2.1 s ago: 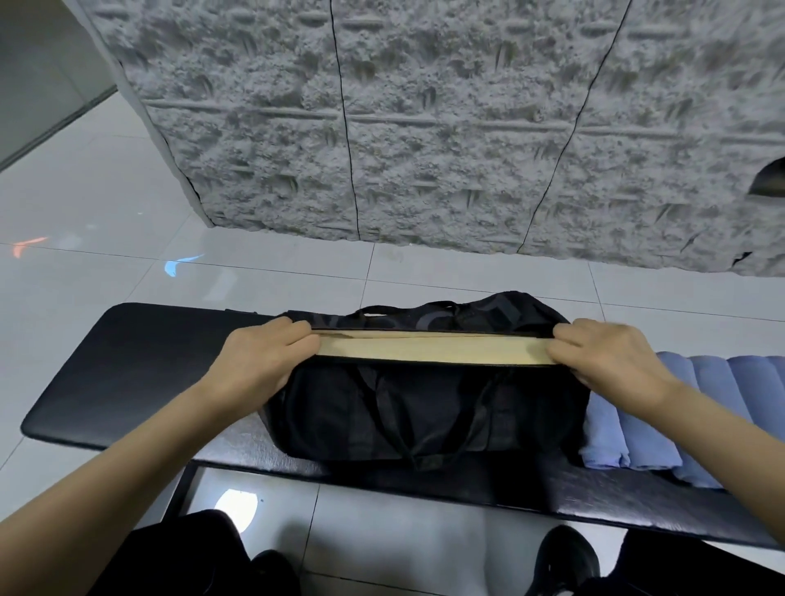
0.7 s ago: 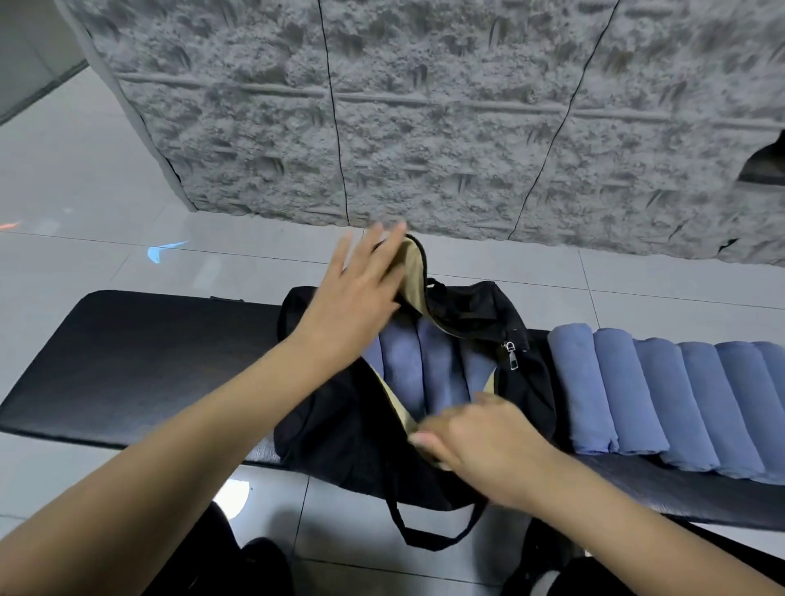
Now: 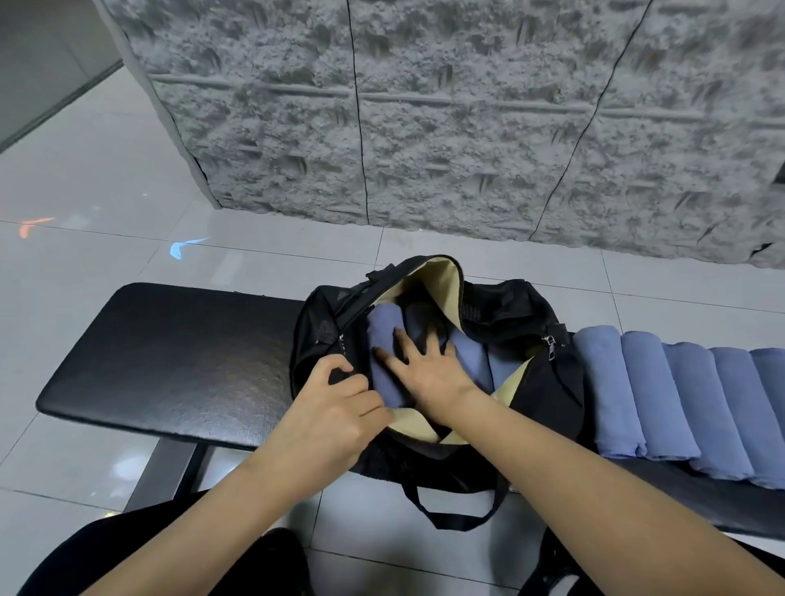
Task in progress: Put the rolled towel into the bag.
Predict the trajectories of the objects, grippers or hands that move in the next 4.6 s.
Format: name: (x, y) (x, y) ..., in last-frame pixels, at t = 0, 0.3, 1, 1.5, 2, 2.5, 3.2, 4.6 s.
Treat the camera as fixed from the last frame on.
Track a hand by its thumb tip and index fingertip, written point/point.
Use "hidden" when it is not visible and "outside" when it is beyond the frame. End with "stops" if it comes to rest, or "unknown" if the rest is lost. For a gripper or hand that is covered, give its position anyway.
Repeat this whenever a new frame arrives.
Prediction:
rolled blue towel: (610, 391) (610, 391) (610, 391) (610, 391) (625, 406) (622, 366) (398, 314) (407, 335)
rolled blue towel: (659, 396) (659, 396) (659, 396) (659, 396) (659, 396) (659, 396) (659, 396) (739, 395)
rolled blue towel: (706, 409) (706, 409) (706, 409) (706, 409) (706, 409) (706, 409) (706, 409) (783, 424)
rolled blue towel: (751, 412) (751, 412) (751, 412) (751, 412) (751, 412) (751, 412) (751, 412) outside
rolled blue towel: (774, 383) (774, 383) (774, 383) (774, 383) (774, 383) (774, 383) (774, 383) outside
left hand: (356, 406)/(379, 417) (371, 402)/(386, 421) (357, 416)/(373, 423) (395, 373)/(382, 382) (359, 318)/(372, 268) (353, 313)/(374, 266) (339, 286)/(399, 236) (721, 469)/(733, 429)
right hand: (415, 387)/(377, 342) (413, 398)/(379, 350) (454, 398)/(446, 365) (474, 304)/(478, 272) (620, 352)/(608, 334) (604, 379)/(634, 361) (384, 316)/(409, 316) outside

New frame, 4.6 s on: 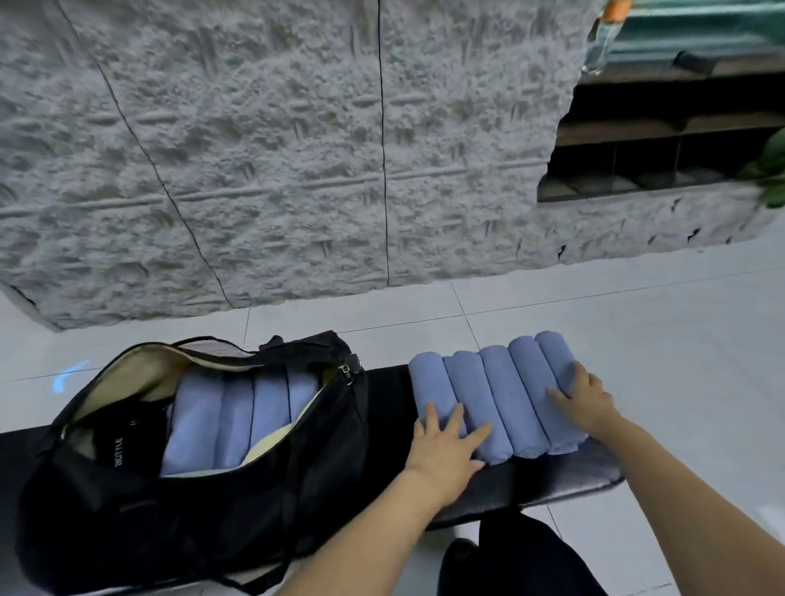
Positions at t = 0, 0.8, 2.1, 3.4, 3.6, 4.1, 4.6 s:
black duffel bag: (196, 467) (196, 467) (196, 467) (218, 445) (211, 450) (213, 450) (177, 459)
rolled blue towel: (434, 393) (375, 424) (168, 494) (208, 406) (207, 415) stops
rolled blue towel: (476, 406) (410, 437) (141, 505) (141, 505) (141, 505) (318, 427) (232, 425)
rolled blue towel: (513, 401) (448, 426) (413, 435) stops
rolled blue towel: (543, 393) (478, 416) (451, 425) stops
rolled blue towel: (564, 375) (503, 390) (483, 414) stops
left hand: (480, 456)/(487, 417) (410, 490)/(419, 450) (203, 468)/(209, 435) (164, 366)/(175, 309) (169, 369)/(177, 312) (184, 374)/(181, 320) (355, 448)/(362, 442)
right hand: (544, 387)/(574, 367) (500, 401)/(515, 380) (217, 430)/(223, 440) (223, 404)/(242, 391) (331, 388)/(322, 377) (361, 479)/(388, 418) (345, 448)/(388, 396)

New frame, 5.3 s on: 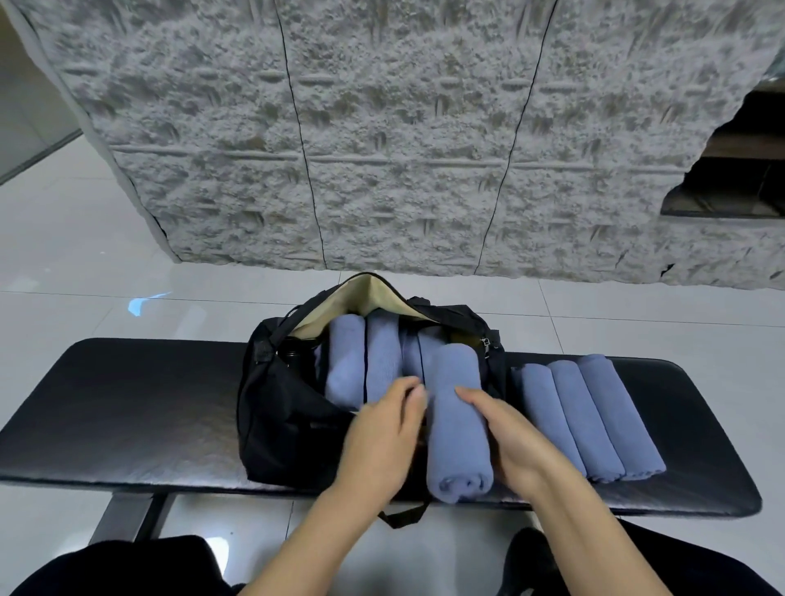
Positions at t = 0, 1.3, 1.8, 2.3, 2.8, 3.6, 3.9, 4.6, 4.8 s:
rolled blue towel: (457, 421) (413, 323) (423, 338) (415, 351) stops
rolled blue towel: (549, 415) (549, 415) (549, 415) (539, 402) (480, 401) (439, 451) (420, 428) (331, 373) (357, 399)
left hand: (416, 387)/(422, 372) (391, 298)/(419, 274) (400, 424)/(378, 423) (348, 468)/(354, 460) (478, 454)/(492, 424) (395, 390)/(412, 377) (406, 374)/(401, 364) (335, 431)/(325, 435) (310, 418)/(307, 419)
right hand: (453, 391)/(436, 407) (408, 366)/(422, 319) (403, 380)/(407, 345) (535, 444)/(547, 396) (483, 440)/(522, 386) (508, 368)/(460, 374) (442, 471)/(414, 430) (377, 406)/(362, 370) (400, 412)/(377, 393)

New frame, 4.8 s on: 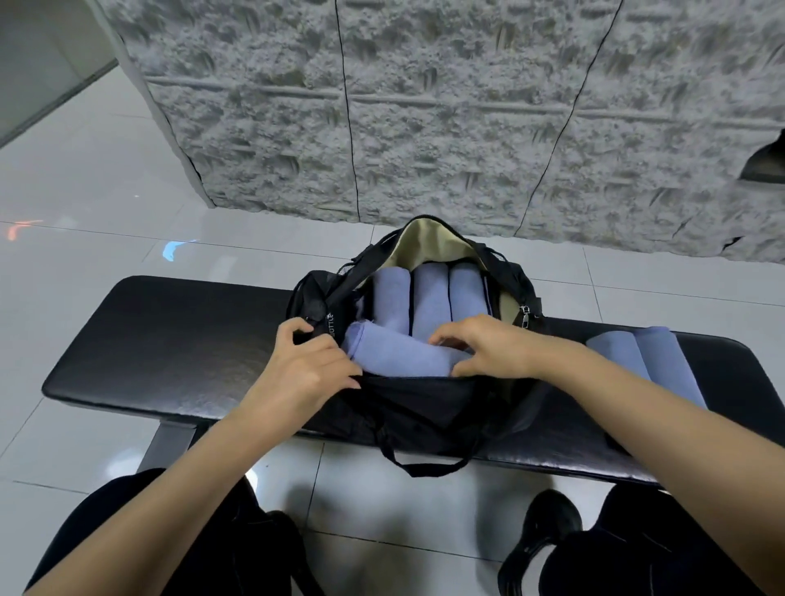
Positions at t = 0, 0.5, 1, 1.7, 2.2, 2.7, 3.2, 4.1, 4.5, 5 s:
rolled blue towel: (405, 353) (424, 374) (436, 375) (453, 375) (453, 375) (453, 375) (453, 375) hidden hidden hidden
rolled blue towel: (619, 354) (619, 354) (619, 354) (619, 354) (625, 378) (519, 380) (444, 304) (433, 381) (429, 389) (424, 388)
left hand: (362, 368)/(357, 369) (380, 365)/(371, 366) (399, 372)/(370, 364) (376, 362)/(361, 363) (405, 383)/(395, 377) (517, 352)/(500, 348) (411, 309)/(393, 268) (400, 431)/(403, 386) (400, 408)/(384, 403) (387, 432)/(399, 387)
right hand: (450, 370)/(426, 348) (439, 390)/(422, 364) (480, 362)/(491, 367) (521, 369)/(518, 350) (604, 405)/(639, 374) (533, 432)/(534, 380) (482, 323)/(467, 303) (456, 463)/(441, 384) (502, 440)/(444, 397) (464, 442)/(443, 395)

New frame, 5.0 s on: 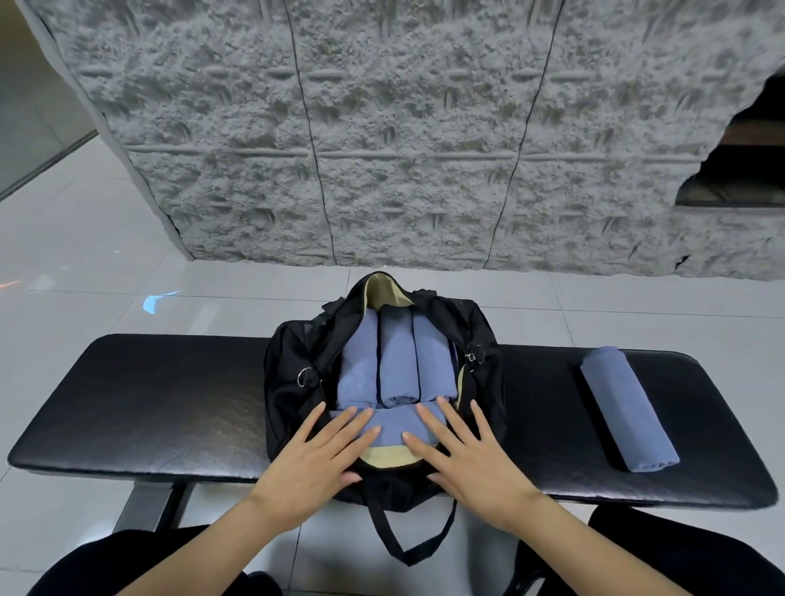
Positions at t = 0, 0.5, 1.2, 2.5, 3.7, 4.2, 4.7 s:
rolled blue towel: (629, 408) (611, 394) (452, 428) (387, 395) (376, 396) (368, 387) (403, 379)
black sport bottle: (312, 367) (312, 367) (312, 367) (312, 367) (312, 367) (312, 367) (300, 345)
left hand: (357, 472)/(368, 425) (369, 448)/(369, 435) (451, 387)/(452, 387) (388, 377)/(385, 366) (300, 401)/(282, 324) (281, 379)/(278, 304) (261, 386)/(286, 309)
right hand: (433, 476)/(409, 429) (607, 432)/(624, 388) (436, 472)/(455, 410) (401, 402)/(401, 362) (385, 418)/(393, 380) (365, 398)/(381, 369) (293, 367)/(328, 320)

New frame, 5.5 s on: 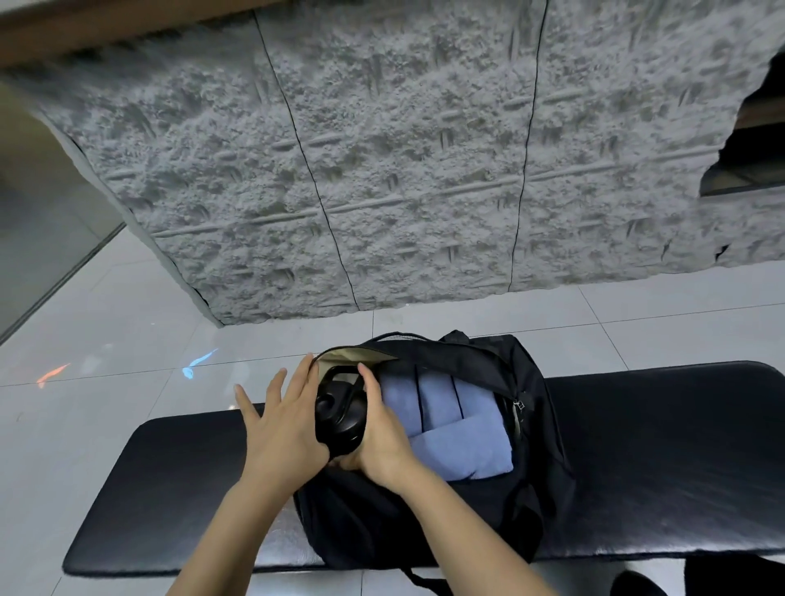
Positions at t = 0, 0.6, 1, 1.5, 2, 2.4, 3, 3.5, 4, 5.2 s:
black duffel bag: (432, 452) (429, 458) (430, 457) (424, 459) (435, 468) (474, 469) (472, 465) (446, 483) (445, 478) (441, 471)
black sport bottle: (341, 412) (329, 442) (327, 487) stops
left hand: (315, 433)/(313, 351) (359, 444)/(334, 377) (348, 420)/(337, 378) (348, 421)/(335, 378) (358, 430)/(321, 382) (399, 442)/(364, 376) (340, 411)/(327, 421) (306, 411)/(298, 425) (371, 435)/(362, 421) (555, 400)/(564, 412)
right hand: (328, 452)/(360, 361) (365, 440)/(342, 378) (538, 420)/(548, 418) (545, 444)/(511, 397) (577, 466)/(573, 442) (607, 428)/(619, 427) (593, 396)/(599, 393) (578, 408)/(587, 411) (551, 407)/(565, 401) (580, 387)/(577, 400)

